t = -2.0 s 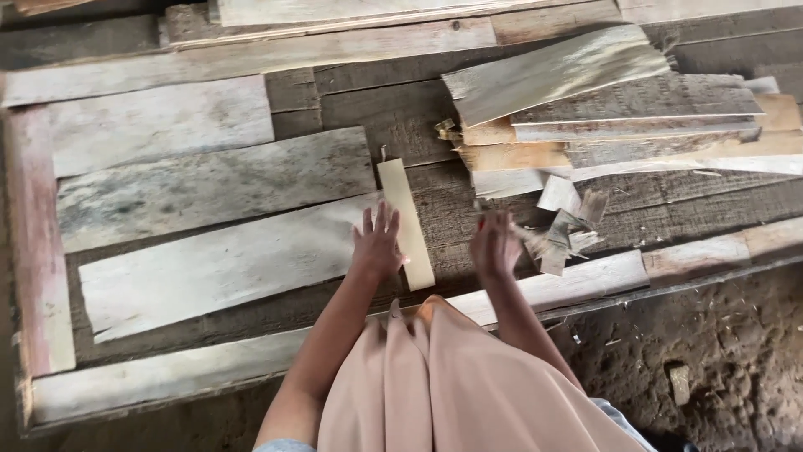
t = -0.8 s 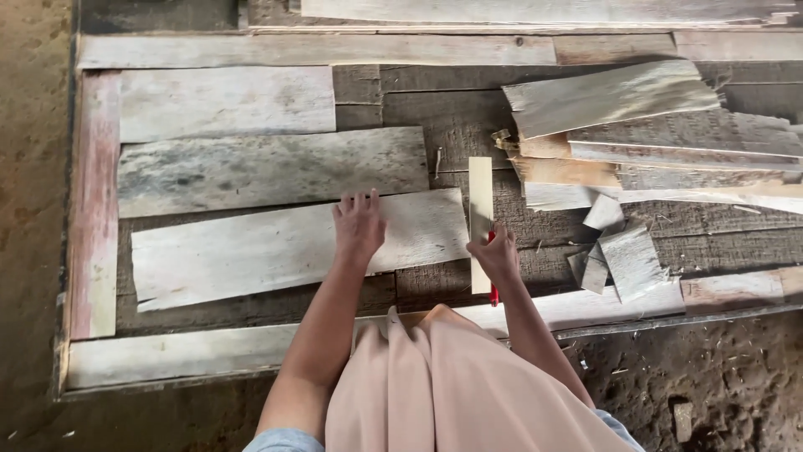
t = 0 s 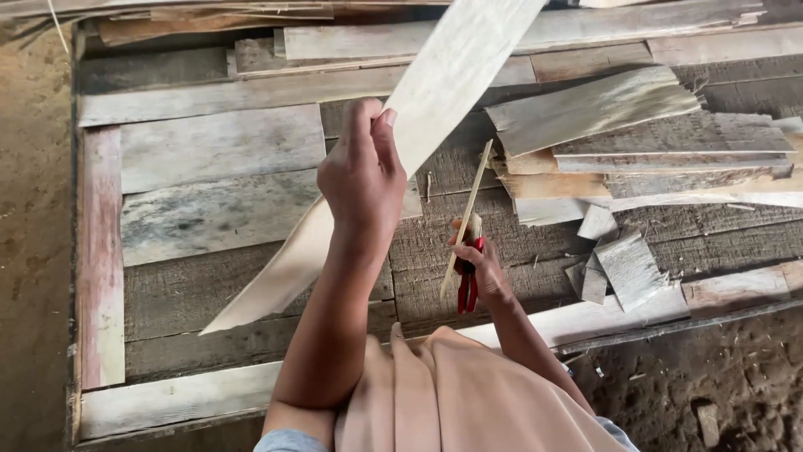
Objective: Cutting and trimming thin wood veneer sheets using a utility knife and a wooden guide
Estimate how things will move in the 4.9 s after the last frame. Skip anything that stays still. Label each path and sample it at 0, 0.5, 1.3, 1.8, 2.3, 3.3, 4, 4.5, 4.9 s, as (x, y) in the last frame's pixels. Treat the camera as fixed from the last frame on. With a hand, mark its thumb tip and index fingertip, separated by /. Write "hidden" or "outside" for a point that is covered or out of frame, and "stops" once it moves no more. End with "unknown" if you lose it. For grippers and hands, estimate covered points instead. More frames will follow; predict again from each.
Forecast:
long white veneer sheet: (395, 144) (547, 104) (338, 235) (323, 248) (322, 237) (322, 233) (324, 232) (320, 236) (324, 240)
wooden guide strip: (467, 218) (487, 188) (413, 238) (427, 229) (429, 222) (447, 231) (446, 231) (444, 240) (443, 243)
red utility knife: (469, 270) (464, 258) (420, 251) (438, 260) (452, 264) (451, 274) (452, 273) (493, 280) (493, 242)
left hand: (390, 113)/(381, 111) (470, 205)/(472, 148) (315, 252)/(310, 257) (290, 275)/(264, 288) (434, 241)/(420, 215) (453, 246)/(440, 214) (453, 250)/(440, 214) (445, 253)/(441, 213) (445, 254)/(440, 216)
right hand: (456, 249)/(454, 225) (471, 219)/(456, 200) (407, 259)/(428, 229) (429, 265)/(450, 237) (438, 271)/(453, 249) (443, 288)/(466, 254) (447, 288)/(468, 254) (475, 245)/(484, 241) (486, 213)/(486, 217)

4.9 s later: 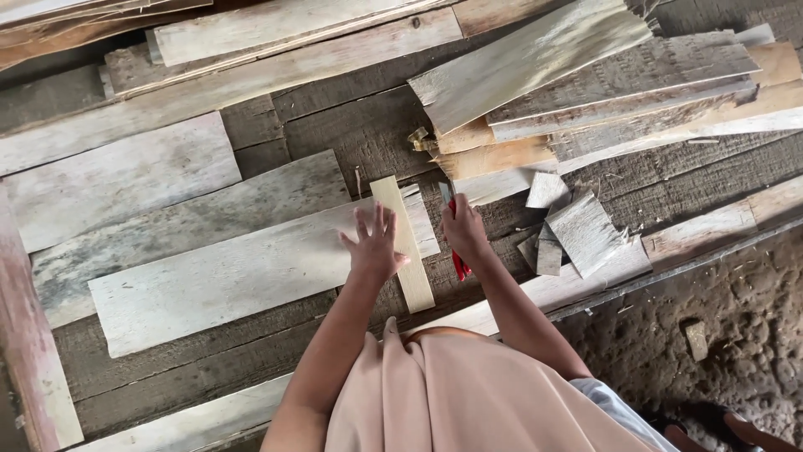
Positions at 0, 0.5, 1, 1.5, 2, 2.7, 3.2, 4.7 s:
red utility knife: (455, 239) (435, 264) (460, 231) (423, 243) (421, 239) (434, 287) (445, 307) (436, 293)
right hand: (443, 208)/(446, 210) (423, 233)/(424, 237) (457, 197)/(456, 200) (405, 214)/(413, 216) (399, 208)/(405, 206) (419, 262)/(420, 256) (434, 287)/(434, 279) (430, 287)/(433, 275)

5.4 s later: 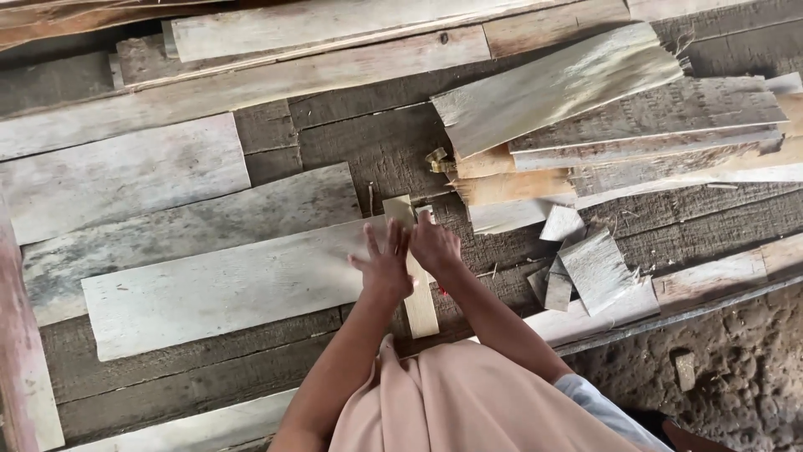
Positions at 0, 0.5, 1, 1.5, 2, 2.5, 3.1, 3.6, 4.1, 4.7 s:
red utility knife: (434, 261) (437, 270) (445, 308) (461, 331) (430, 265) (444, 308) (488, 331) (518, 267) stops
narrow veneer trimming: hidden hidden hidden hidden hidden hidden (431, 235) (433, 233) (448, 232) (469, 224)
left hand: (411, 279)/(407, 233) (412, 282)/(405, 235) (411, 278)/(405, 233) (411, 278)/(405, 232) (410, 280)/(404, 234) (409, 280)/(404, 233) (409, 277)/(405, 230) (410, 279)/(404, 229) (409, 280)/(400, 230) (397, 277)/(387, 239)
right hand: (413, 228)/(419, 229) (419, 234)/(420, 232) (431, 277)/(433, 274) (444, 295)/(446, 290) (410, 231)/(416, 228) (429, 276)/(434, 264) (456, 301)/(458, 295) (436, 235)/(424, 208) (453, 222)/(452, 215) (444, 262)/(441, 241)

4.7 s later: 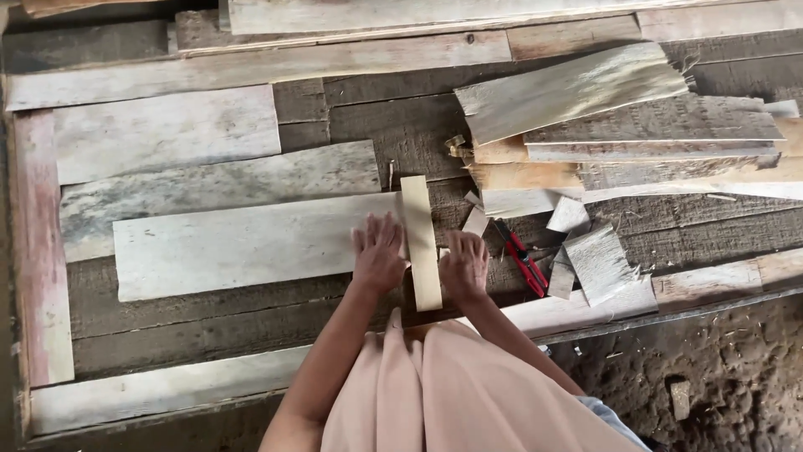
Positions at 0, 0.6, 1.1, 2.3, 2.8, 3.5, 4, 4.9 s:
long white veneer sheet: (270, 244) (282, 237) (278, 235) (258, 240) (254, 243) (258, 249) (256, 253) (265, 255)
wooden guide strip: (422, 244) (476, 222) (483, 214) stops
left hand: (404, 263)/(398, 226) (388, 265)/(384, 231) (383, 265)/(388, 256) (302, 280)/(273, 238) (265, 247)/(241, 221) (265, 248)/(242, 224) (272, 250)/(241, 222) (274, 251)/(243, 225)
right hand: (449, 254)/(447, 233) (433, 240)/(445, 223) (443, 236)/(446, 224) (304, 216)/(314, 201) (290, 218)/(294, 206) (295, 224)/(297, 212) (293, 225)/(294, 215) (302, 224)/(303, 216)

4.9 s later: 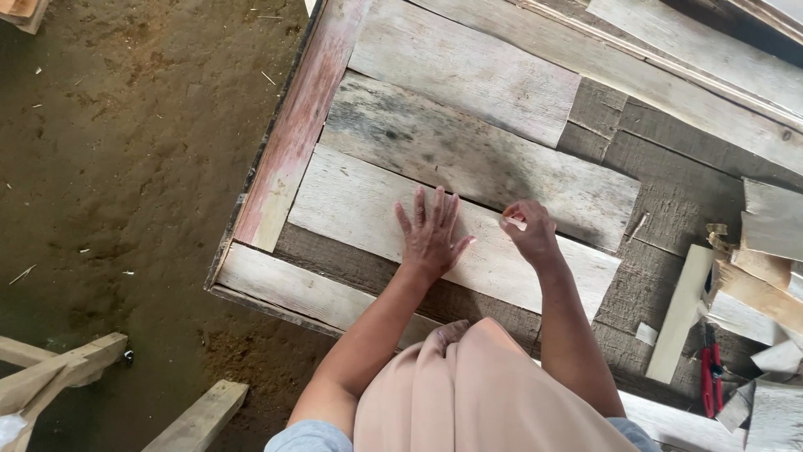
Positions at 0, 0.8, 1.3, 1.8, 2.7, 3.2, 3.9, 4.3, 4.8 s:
long white veneer sheet: (452, 234) (452, 237) (448, 242) (430, 238) (403, 225) (395, 226) (383, 222) (412, 223) (412, 223)
left hand: (471, 239)/(455, 197) (469, 238)/(456, 197) (466, 239)/(456, 199) (460, 235)/(457, 199) (467, 231)/(465, 200) (470, 232)/(467, 200) (470, 231)/(473, 202) (646, 293)/(672, 282) outside
right hand: (501, 224)/(505, 217) (502, 227)/(508, 220) (502, 231)/(508, 221) (492, 266)/(511, 247) (582, 285)/(617, 268) (586, 285)/(608, 270) (580, 285)/(599, 270) (714, 323)/(731, 314) outside

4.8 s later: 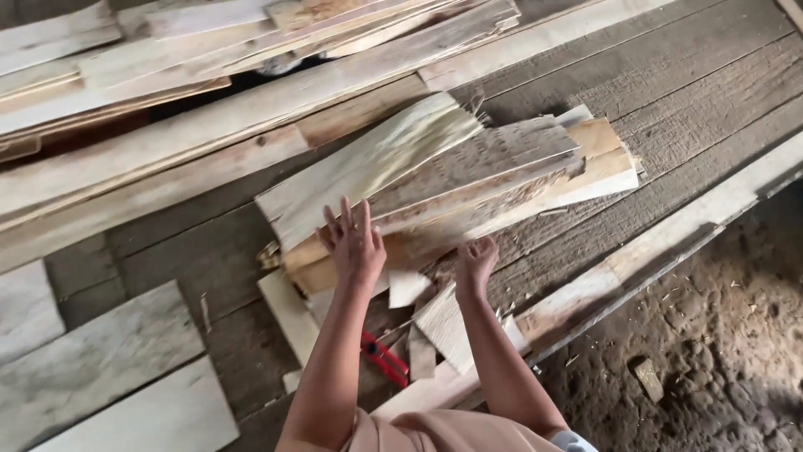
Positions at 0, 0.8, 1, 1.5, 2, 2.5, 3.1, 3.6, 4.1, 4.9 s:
green-streaked veneer sheet: (368, 167) (375, 176) (383, 181) (431, 212) (444, 210) (593, 127) stops
stack of veneer sheets: (464, 195) (478, 202) (482, 203) (522, 195) (524, 217) (524, 217) (524, 217) (524, 217) (549, 236) (607, 196)
white veneer sheet with a ragged end: hidden hidden hidden (363, 177) (363, 177) (388, 214) (432, 184) (489, 233) (502, 224) (584, 174)
small square veneer offcut: (406, 288) (406, 288) (406, 288) hidden hidden hidden hidden hidden hidden (461, 279)
gray-brown veneer scrap: (422, 355) hidden hidden hidden hidden hidden hidden hidden hidden (451, 313)
left hand: (376, 232)/(365, 202) (384, 197)/(381, 196) (392, 196)/(389, 198) (451, 220)/(446, 218) (449, 246)/(432, 211) (401, 241)/(381, 220) (362, 248)/(361, 236) (371, 280)/(365, 285) (394, 273)/(385, 272) (441, 312)/(438, 310)
right hand: (459, 246)/(480, 240) (478, 218)/(474, 220) (480, 221)/(477, 223) (514, 226)/(512, 229) (455, 194)/(465, 171) (398, 207)/(377, 191) (445, 189)/(433, 195) (426, 283)/(423, 262) (418, 321)/(396, 284) (456, 305)/(464, 261)

